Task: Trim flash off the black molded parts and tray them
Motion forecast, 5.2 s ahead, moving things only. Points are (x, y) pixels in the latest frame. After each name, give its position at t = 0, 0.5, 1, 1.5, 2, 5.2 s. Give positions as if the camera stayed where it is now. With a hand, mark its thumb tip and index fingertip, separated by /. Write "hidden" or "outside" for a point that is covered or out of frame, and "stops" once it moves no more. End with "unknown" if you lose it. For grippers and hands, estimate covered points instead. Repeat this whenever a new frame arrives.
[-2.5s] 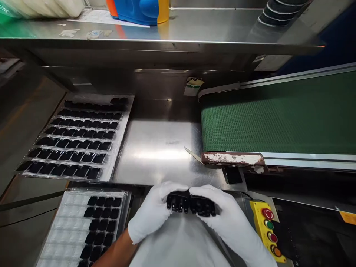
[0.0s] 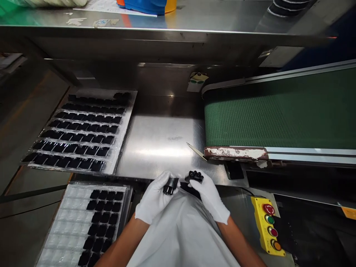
black molded part: (171, 185) (164, 180) (164, 197) (165, 198) (163, 204) hidden
black molded part: (194, 177) (182, 165) stops
cream-handled trimming knife: (197, 151) (197, 152) (201, 169) (174, 206) (171, 206) hidden
left hand: (169, 172)/(173, 178) (174, 193)/(173, 177) (177, 218)/(174, 194) (178, 225)/(175, 197) (177, 231)/(173, 203) outside
right hand: (188, 180)/(188, 176) (198, 161)/(197, 157) (195, 177)/(195, 182) (188, 202)/(175, 188) (201, 203)/(177, 192) unknown

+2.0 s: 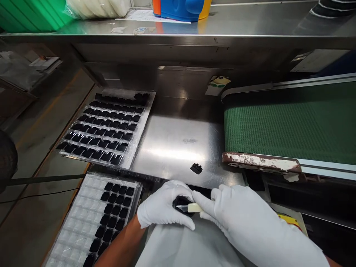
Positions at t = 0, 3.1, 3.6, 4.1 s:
black molded part: (182, 205) hidden (185, 166) (185, 166)
cream-handled trimming knife: (192, 208) hidden hidden (228, 171)

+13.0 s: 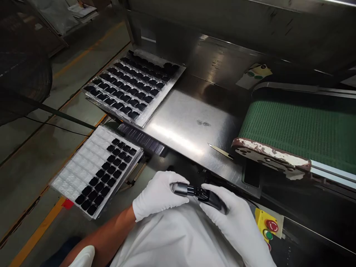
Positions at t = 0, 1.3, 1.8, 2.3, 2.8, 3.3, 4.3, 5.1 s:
black molded part: (184, 189) (183, 181) (197, 192) outside outside (206, 239) (207, 241) (215, 259)
black molded part: (212, 200) (206, 178) (208, 153) stops
left hand: (187, 198)/(192, 187) (185, 180)/(185, 181) (209, 212)/(206, 195) outside outside (202, 239)/(211, 239) (207, 243)/(215, 243) (223, 254)/(223, 256)
right hand: (202, 201)/(199, 187) (202, 179)/(203, 174) (210, 173)/(210, 169) unknown

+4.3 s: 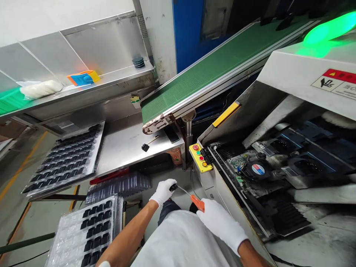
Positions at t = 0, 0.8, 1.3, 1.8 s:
black molded part: (173, 188) (169, 186) (185, 190) (196, 199)
orange air blow gun: (197, 203) (201, 214) hidden hidden
left hand: (173, 189)/(177, 184) (170, 179)/(172, 180) (187, 191)/(193, 188) (204, 207)/(201, 194)
right hand: (202, 213)/(201, 215) (203, 223)/(202, 222) unknown

